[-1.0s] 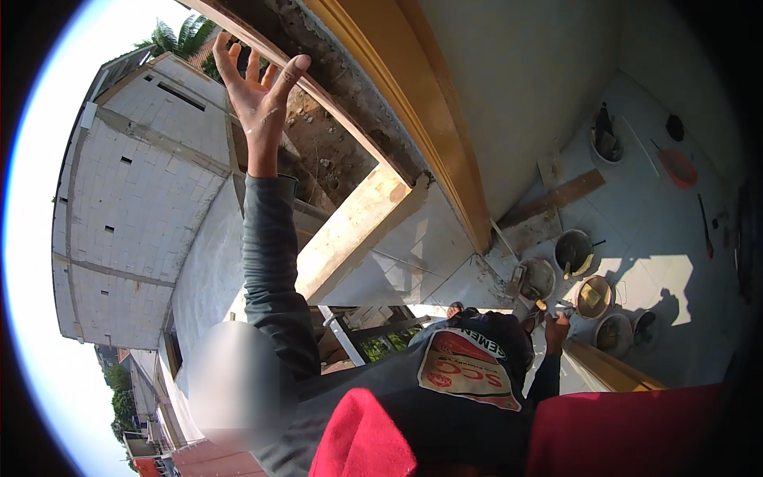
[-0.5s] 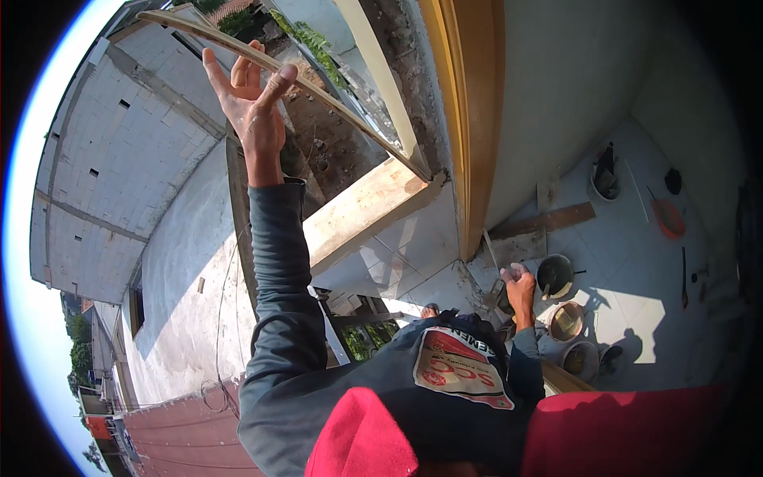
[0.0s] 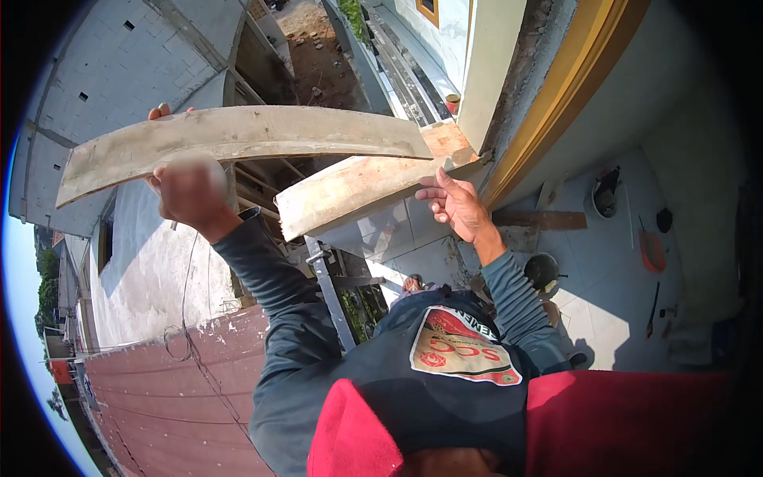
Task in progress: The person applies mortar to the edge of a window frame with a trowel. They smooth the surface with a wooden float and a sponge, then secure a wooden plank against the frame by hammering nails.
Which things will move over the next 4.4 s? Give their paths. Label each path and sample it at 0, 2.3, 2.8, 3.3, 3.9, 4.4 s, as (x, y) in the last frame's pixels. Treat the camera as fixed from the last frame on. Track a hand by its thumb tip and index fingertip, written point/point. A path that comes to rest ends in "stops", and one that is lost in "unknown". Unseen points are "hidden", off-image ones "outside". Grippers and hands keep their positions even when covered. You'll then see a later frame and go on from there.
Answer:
cement-stained wooden plank: (238, 134) (495, 45) (500, 60) (508, 31) outside outside
left hand: (163, 169)/(140, 127) (498, 127)/(470, 61) (505, 126)/(477, 61) (505, 128)/(478, 65) (494, 121)/(487, 71) (504, 123)/(501, 77)

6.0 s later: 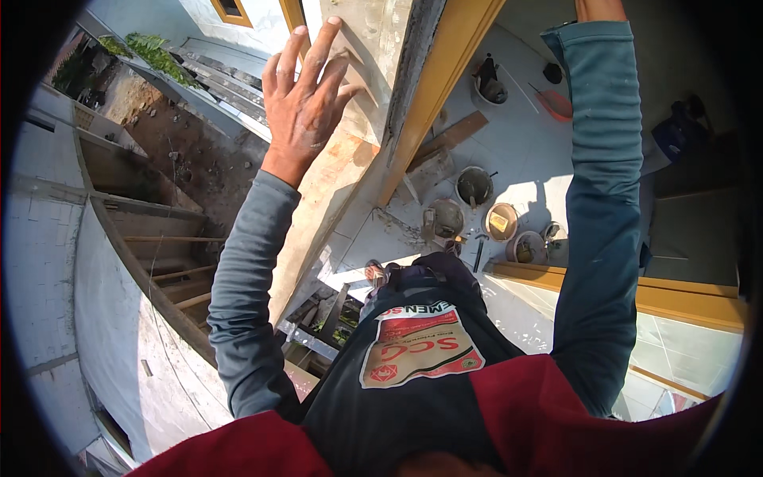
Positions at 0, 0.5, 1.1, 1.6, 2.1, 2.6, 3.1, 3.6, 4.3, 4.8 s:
cement-stained wooden plank: (370, 30) (329, 20) outside outside outside outside (279, 19) (271, 28) (258, 40) (319, 76)
left hand: (358, 90)/(347, 56) (345, 88)/(363, 42) (345, 86)/(374, 55) (368, 83)/(396, 44) (360, 89)/(380, 49) (350, 103)/(357, 46) (332, 108)/(313, 50) (341, 110)/(296, 54) (354, 103)/(311, 45) (346, 117)/(327, 43)

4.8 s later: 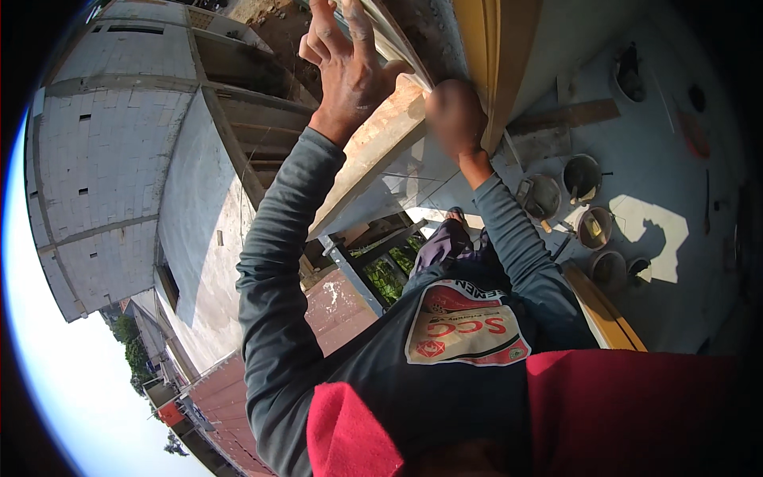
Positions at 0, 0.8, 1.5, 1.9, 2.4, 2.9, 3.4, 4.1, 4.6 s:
cement-stained wooden plank: (379, 21) (393, 39) (342, 8) (366, 44) hidden hidden hidden hidden hidden
claw hammer: (563, 244) (563, 244) (563, 244) (563, 244) (563, 244) (560, 250) (561, 243) (506, 228) (475, 192)
left hand: (409, 66)/outside (399, 65)/outside (407, 67)/(339, 1) (389, 60)/outside (479, 219)/(453, 211) (458, 219)/(444, 225) (451, 219)/(441, 226) (451, 228)/(450, 234) (455, 236)/(445, 231)
right hand: (429, 96)/(440, 93) (419, 114)/(422, 88) (486, 225)/(495, 215) (538, 252)/(538, 254) (550, 255)/(547, 258) (544, 253)/(545, 260) (551, 251)/(556, 253) (493, 238)/(494, 236) (461, 194)/(462, 189)

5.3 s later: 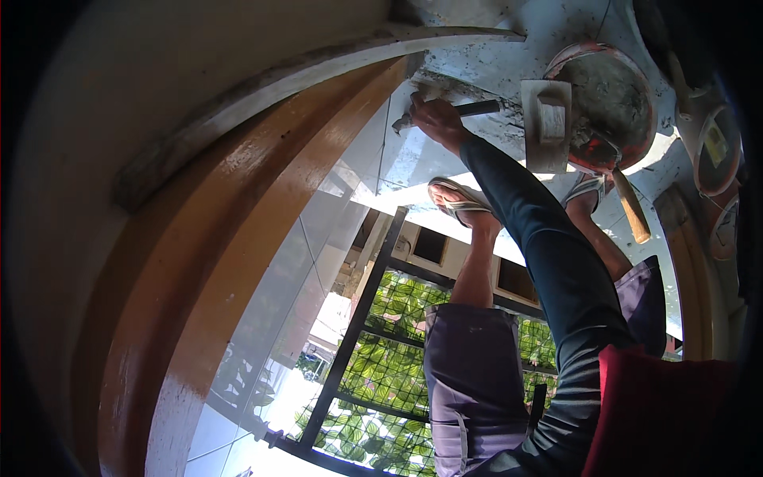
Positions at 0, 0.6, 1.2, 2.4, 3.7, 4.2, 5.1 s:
claw hammer: (441, 113) (450, 143) outside hidden hidden hidden outside
left hand: (473, 188)/(447, 180) (155, 438)/(129, 430) unknown
right hand: (409, 111)/(411, 97) (427, 147)/(429, 146) outside unknown

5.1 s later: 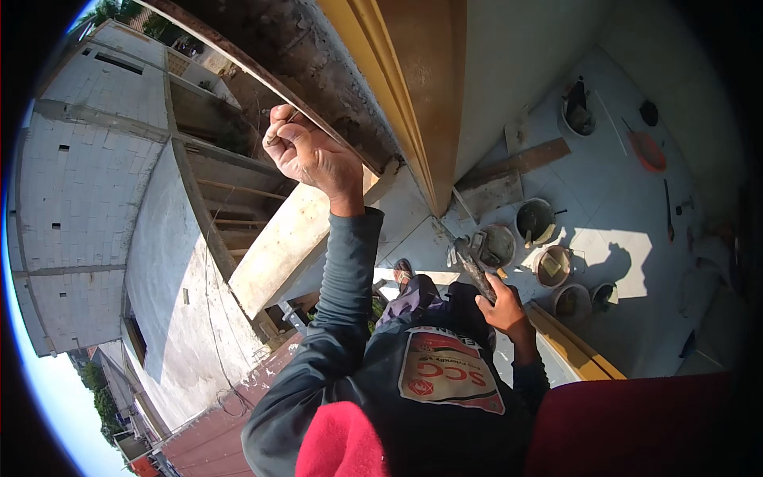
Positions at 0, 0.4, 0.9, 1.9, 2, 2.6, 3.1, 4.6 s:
cement-stained wooden plank: (262, 74) (217, 115) (244, 55) (264, 35) (264, 35) (287, 27) (296, 23) (301, 19)
claw hammer: (476, 273) (386, 233) (338, 194) (334, 295) (337, 307) (329, 319) (364, 148) (372, 256)
small metal nail: (290, 117) (343, 91) (364, 88) (406, 84) (406, 85) (420, 77) hidden (426, 72)
left hand: (281, 125)/(285, 120) (331, 97)/(329, 99) (367, 81)/(355, 83) (384, 85)/(365, 87) (383, 84)/(365, 86) (394, 83)/(375, 81) (395, 81)/(377, 77) (402, 83)/(379, 74)
right hand: (477, 297)/(487, 273) (435, 265)/(410, 211) (374, 242)/(379, 209) (351, 273)/(353, 245) (359, 274)/(358, 245) (341, 290)/(347, 254) (373, 228)/(399, 197) (370, 250)/(382, 223)

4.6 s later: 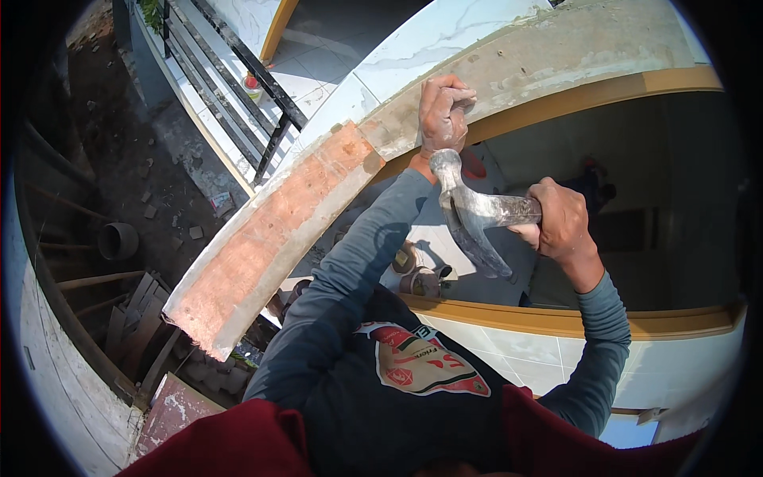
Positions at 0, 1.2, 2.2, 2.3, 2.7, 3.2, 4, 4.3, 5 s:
cement-stained wooden plank: (519, 62) (540, 85) (588, 62) stops
claw hammer: (495, 211) (448, 217) (404, 267) (399, 263) (383, 255) (391, 256) (398, 251) (404, 264) (397, 300)
left hand: (462, 103)/(469, 95) (437, 91)/(435, 75) (326, 141)/(313, 124) (328, 143)/(315, 126) (464, 65)/(455, 18) (546, 29)/outside (542, 37)/(599, 34) (501, 79)/(561, 63) (424, 225)/(452, 208)
right hand: (502, 205)/(534, 188) (456, 240)/(463, 240) (407, 272)/(409, 282) (403, 270)/(404, 278) (386, 265)/(386, 267) (392, 262)/(393, 269) (397, 256)/(403, 264) (398, 266)/(405, 269) (396, 304)/(397, 316)

